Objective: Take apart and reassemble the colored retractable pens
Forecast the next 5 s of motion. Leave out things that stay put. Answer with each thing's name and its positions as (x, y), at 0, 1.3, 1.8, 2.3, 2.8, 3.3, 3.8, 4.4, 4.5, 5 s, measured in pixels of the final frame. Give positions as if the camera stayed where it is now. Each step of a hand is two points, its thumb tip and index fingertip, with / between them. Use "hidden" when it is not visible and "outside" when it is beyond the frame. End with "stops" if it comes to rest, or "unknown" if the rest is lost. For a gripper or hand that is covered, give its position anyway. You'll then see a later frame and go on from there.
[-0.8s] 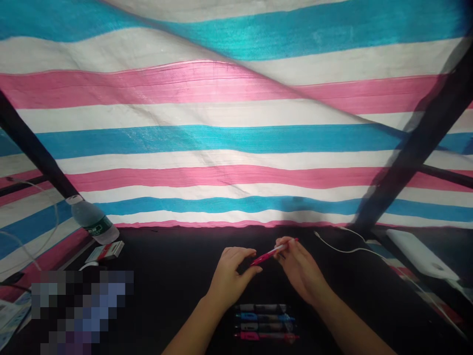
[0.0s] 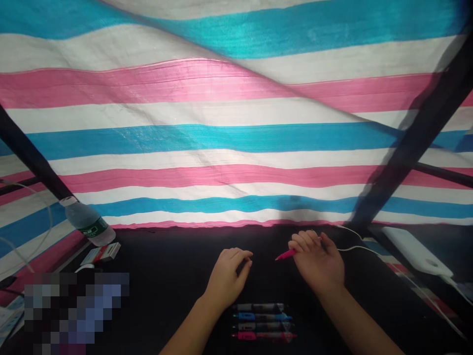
pink retractable pen: (297, 250) (259, 297) (258, 291) (258, 291) (255, 291) (255, 276) (250, 241) stops
black retractable pen: (258, 307) (258, 307) (258, 307) (258, 307) (256, 308) (257, 287) (250, 246) stops
blue retractable pen: (260, 317) (260, 317) (260, 317) (260, 317) (257, 318) (257, 295) (250, 251) stops
black retractable pen: (261, 326) (261, 326) (261, 326) (261, 326) (257, 327) (258, 301) (250, 256) stops
pink retractable pen: (262, 336) (262, 336) (262, 336) (262, 336) (258, 337) (258, 307) (250, 259) stops
left hand: (249, 262)/(255, 257) (251, 298)/(252, 299) (245, 262)/(246, 268) (251, 274)/(251, 270) (252, 347)/(254, 293) (255, 311)/(258, 278) (251, 261)/(251, 242) (247, 267)/(256, 261) (246, 266)/(254, 262) (244, 266)/(252, 260)
right hand: (319, 231)/(322, 249) (271, 298)/(271, 298) (269, 255)/(269, 263) (265, 275)/(262, 270) outside/(254, 295) (265, 309)/(253, 279) (253, 261)/(250, 243) (263, 263)/(258, 257) (263, 264)/(260, 259) (264, 265)/(263, 265)

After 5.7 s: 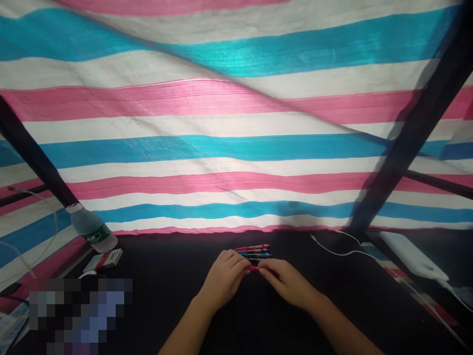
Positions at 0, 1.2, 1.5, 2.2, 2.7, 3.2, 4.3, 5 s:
pink retractable pen: (253, 268) (254, 268) (255, 271) (254, 269) (255, 269) (237, 260) (245, 282) (248, 286)
clear pen barrel with pink clip: hidden hidden hidden hidden hidden (272, 262) (267, 259) (269, 273)
left hand: (248, 269)/(252, 267) (250, 271)/(251, 271) (254, 275)/(254, 271) (248, 269)/(251, 275) (252, 271)/(252, 273) (242, 257)/(245, 263) (256, 265)/(258, 268) (262, 269)/(260, 277)
right hand: (261, 268)/(261, 277) (259, 271)/(256, 271) (259, 273)/(255, 273) (260, 272)/(256, 272) (259, 272)/(256, 272) (269, 255)/(263, 256) (270, 252)/(268, 257) (257, 279)/(265, 292)

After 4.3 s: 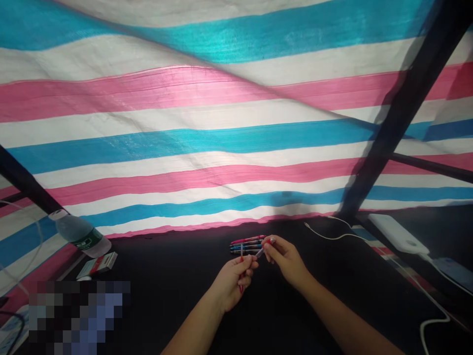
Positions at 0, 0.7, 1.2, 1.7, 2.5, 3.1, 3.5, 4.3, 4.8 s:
pink retractable pen: (242, 274) (245, 277) (246, 282) (245, 280) (240, 259) (236, 252) stops
clear pen barrel with pink clip: (262, 249) (265, 263) (262, 269) (259, 274) (263, 257) (267, 244) (267, 248) stops
thin pen ink refill: (242, 252) (249, 256) (254, 263) (253, 263) (237, 247) (227, 243) stops
left hand: (252, 257)/(254, 259) (258, 260)/(257, 268) (257, 258)/(259, 273) (253, 254)/(260, 272) (253, 254)/(251, 257) (241, 245)/(242, 248) (245, 248)/(244, 254) stops
right hand: (265, 243)/(263, 248) (253, 270)/(262, 281) (251, 283)/(260, 294) (249, 282)/(254, 291) (254, 256)/(254, 264) (264, 242)/(262, 247) (259, 247)/(261, 255) stops

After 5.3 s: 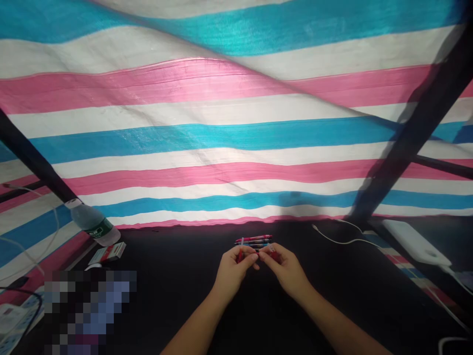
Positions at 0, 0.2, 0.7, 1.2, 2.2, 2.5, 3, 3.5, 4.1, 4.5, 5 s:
pink retractable pen: (243, 256) (242, 255) (234, 252) (233, 252) (248, 259) (247, 259) (246, 255) (251, 251) (231, 242) (242, 246) (236, 249)
thin pen ink refill: (242, 245) (240, 244) (233, 241) (231, 240) hidden hidden hidden hidden (252, 255) (257, 252) (252, 257)
left hand: (258, 254)/(256, 254) (255, 251)/(254, 251) (249, 247)/(248, 248) (247, 245)/(246, 246) (258, 261)/(265, 257) (253, 266)/(265, 250) (255, 259)/(251, 253) (254, 257)/(254, 255) (235, 242)/(233, 240) (242, 247)/(241, 234) (247, 247)/(246, 252)
right hand: (260, 253)/(259, 257) (261, 253)/(257, 253) (274, 240)/(270, 242) (272, 241)/(271, 245) (259, 265)/(261, 271) (274, 241)/(278, 264) (262, 261)/(255, 262) (254, 265)/(252, 271) (254, 265)/(253, 270) (258, 262)/(259, 270) (257, 265)/(257, 271)

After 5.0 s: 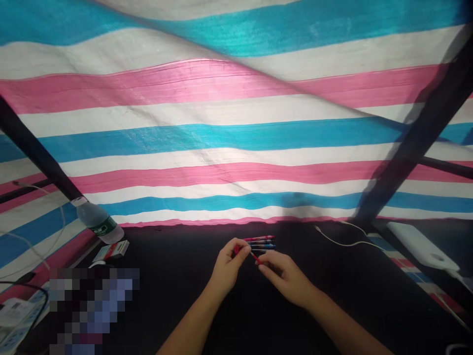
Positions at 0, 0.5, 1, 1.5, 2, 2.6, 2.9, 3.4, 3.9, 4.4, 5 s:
pink retractable pen: (238, 248) (228, 242) (233, 245) (237, 250) (242, 249) (251, 253) (254, 256) (260, 260) (263, 260) (259, 255) (258, 256)
left hand: (249, 247)/(248, 252) (237, 238)/(239, 237) (244, 242)/(246, 243) (249, 248)/(251, 246) (246, 251)/(253, 236) (242, 252)/(253, 238) (247, 257)/(254, 248) (259, 264)/(263, 259) (260, 264)/(268, 260) (251, 256)/(259, 251) (248, 255)/(258, 253)
right hand: (260, 265)/(259, 271) (264, 258)/(257, 261) (261, 262)/(257, 264) (260, 261)/(256, 263) (261, 259)/(257, 259) (265, 257)/(259, 258) (264, 258)/(260, 259) (266, 257)/(261, 251) (269, 259)/(259, 243) (265, 263)/(260, 235) (265, 263)/(256, 251)

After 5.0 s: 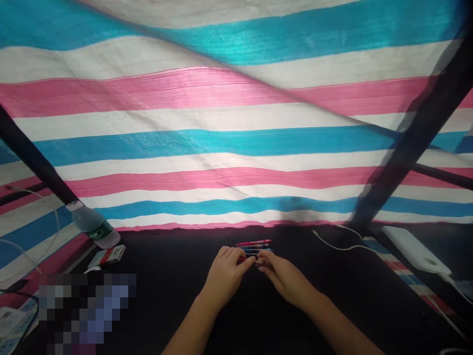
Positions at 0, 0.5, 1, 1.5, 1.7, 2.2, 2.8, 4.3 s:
pink retractable pen: (256, 261) (253, 260) (251, 258) (252, 256) (251, 255) (251, 255) (251, 256) (296, 253)
left hand: (246, 261)/(256, 259) (250, 263)/(253, 253) (255, 263)/(250, 254) (254, 260)/(250, 250) (251, 257)/(248, 248) (253, 257)/(249, 248) (254, 259)/(251, 253) (257, 263)/(255, 259)
right hand: (263, 269)/(254, 257) (265, 261)/(259, 262) (263, 259)/(259, 273) (259, 262)/(259, 270) (259, 261)/(259, 268) (261, 257)/(255, 266) (258, 267)/(256, 265) (317, 231)/(319, 253)

